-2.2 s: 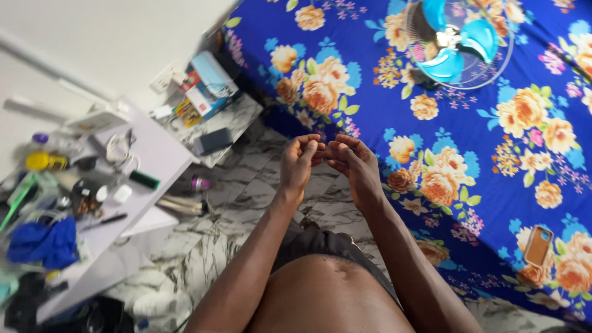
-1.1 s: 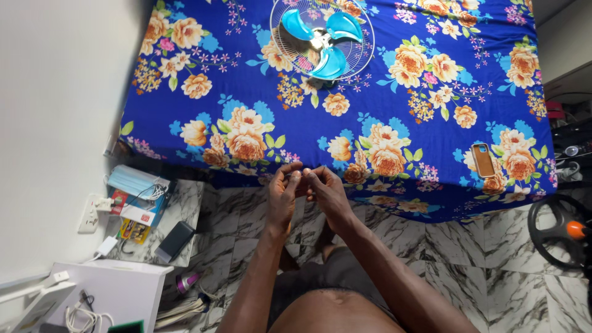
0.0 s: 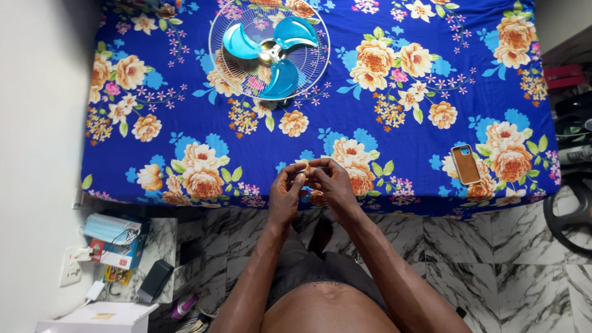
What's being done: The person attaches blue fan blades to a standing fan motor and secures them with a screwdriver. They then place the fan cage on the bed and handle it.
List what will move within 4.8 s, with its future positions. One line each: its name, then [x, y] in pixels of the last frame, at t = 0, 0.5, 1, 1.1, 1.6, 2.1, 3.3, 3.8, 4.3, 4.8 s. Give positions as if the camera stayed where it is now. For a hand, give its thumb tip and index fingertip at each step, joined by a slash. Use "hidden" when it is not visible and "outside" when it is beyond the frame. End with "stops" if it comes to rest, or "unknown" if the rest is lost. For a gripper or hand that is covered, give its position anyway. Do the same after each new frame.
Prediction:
blue three-blade fan propeller: [270, 52] [270, 52] [270, 52] [270, 52] [270, 52] [272, 52] [275, 45] [276, 58] [255, 56] [243, 59]
left hand: [302, 174]/[305, 165] [309, 139]/[312, 136] [287, 96]/[293, 96] [283, 89]/[289, 87] [270, 67]/[274, 68] [270, 77]/[264, 76] [277, 72]/[280, 68] [273, 90]/[275, 86] [262, 92]/[261, 89] [262, 101]/[260, 96]
right hand: [315, 168]/[310, 166] [320, 137]/[318, 136] [301, 96]/[298, 98] [296, 89]/[294, 91] [290, 59]/[293, 61] [286, 46]/[289, 49] [283, 57]/[285, 60] [273, 61]/[276, 63] [278, 84]/[285, 80] [275, 86]/[277, 80]

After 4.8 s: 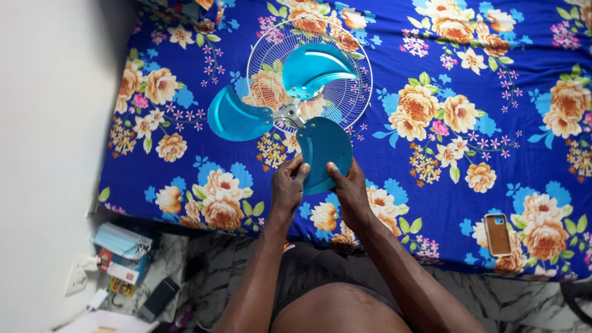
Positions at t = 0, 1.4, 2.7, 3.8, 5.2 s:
blue three-blade fan propeller: [290, 113] [189, 307] outside outside outside
left hand: [307, 166]/[304, 156] [185, 326]/[189, 302] outside outside outside
right hand: [329, 164]/[329, 153] [268, 319]/[264, 283] outside outside outside

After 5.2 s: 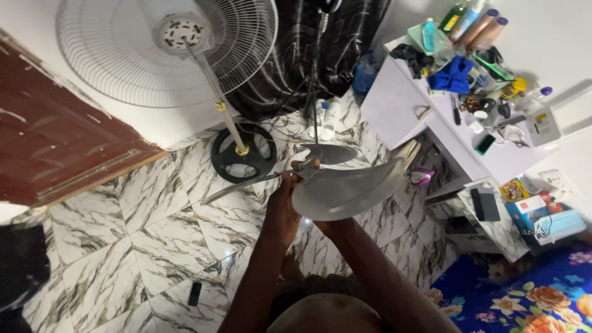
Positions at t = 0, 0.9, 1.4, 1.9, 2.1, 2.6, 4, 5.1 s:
blue three-blade fan propeller: [303, 172] [270, 161] [269, 163] [254, 131] [255, 128] [266, 122] [232, 107] [185, 92]
left hand: [282, 175]/[299, 181] [255, 169]/[267, 159] [256, 170]/[262, 161] [243, 136]/[251, 129] [244, 133]/[248, 126] [260, 128]/[258, 122] [223, 115]/[223, 109] [178, 98]/[185, 92]
right hand: [311, 168]/[297, 176] [282, 158]/[268, 172] [276, 178]/[274, 178] [259, 135]/[254, 131] [258, 127]/[249, 126] [270, 119]/[260, 119] [235, 95]/[229, 102] [186, 92]/[187, 89]

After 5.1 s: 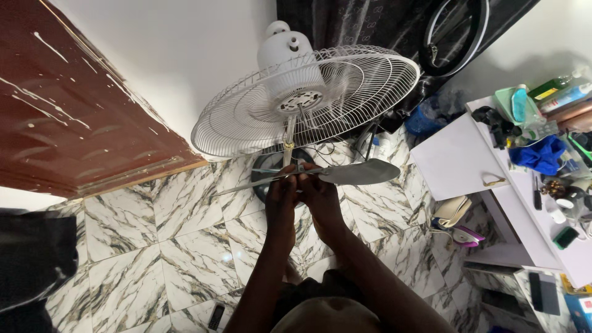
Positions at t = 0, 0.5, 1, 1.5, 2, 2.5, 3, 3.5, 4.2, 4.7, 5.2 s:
blue three-blade fan propeller: [298, 171] [303, 152] [307, 137] [304, 131] [303, 128] stops
left hand: [291, 179]/[294, 167] [299, 162]/[302, 154] [305, 146]/[302, 133] [305, 142]/[300, 127] [305, 136]/[302, 124] [302, 134]/[301, 123] [304, 135]/[301, 122] [305, 132]/[303, 124] [303, 133]/[301, 123] [300, 132]/[300, 129] [303, 131]/[298, 115]
right hand: [303, 176]/[299, 166] [313, 155]/[307, 150] [317, 140]/[311, 131] [313, 134]/[308, 126] [314, 129]/[308, 122] [316, 129]/[309, 121] [315, 131]/[306, 119] [316, 131]/[308, 119] [314, 130]/[306, 117] [313, 131]/[305, 120] [311, 132]/[305, 114]

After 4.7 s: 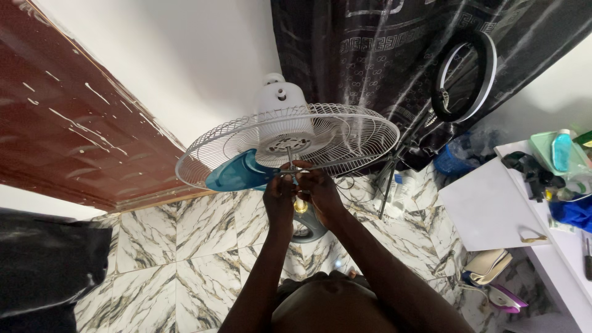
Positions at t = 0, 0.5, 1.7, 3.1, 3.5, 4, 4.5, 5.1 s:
left hand: [288, 176]/[291, 173] [289, 177]/[287, 160] [284, 175]/[287, 165] [284, 175]/[289, 159] [282, 174]/[287, 177] [287, 172]/[290, 155] [281, 175]/[285, 176] [274, 169]/[274, 157]

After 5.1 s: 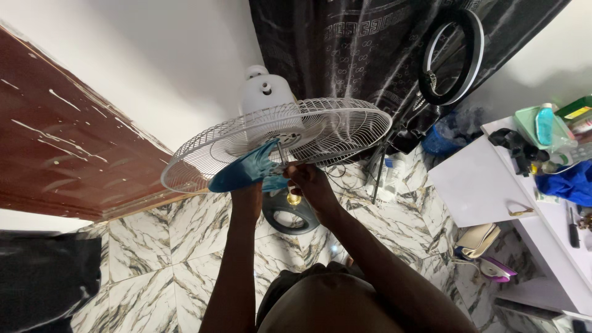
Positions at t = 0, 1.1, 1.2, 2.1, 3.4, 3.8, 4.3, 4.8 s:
blue three-blade fan propeller: [280, 167] [270, 175] [265, 175] [255, 179] [226, 181] [215, 176] [212, 172] [213, 178]
left hand: [265, 168]/[265, 155] [300, 182]/[299, 176] [301, 185]/[302, 166] [299, 183]/[295, 178] [289, 171]/[283, 164] [275, 160]/[273, 157] [274, 166]/[272, 162] [281, 170]/[278, 165]
right hand: [291, 168]/[288, 171] [294, 178]/[288, 173] [295, 178]/[292, 170] [293, 186]/[296, 170] [291, 176]/[290, 168] [288, 172]/[285, 171] [285, 172]/[282, 174] [289, 176]/[286, 178]

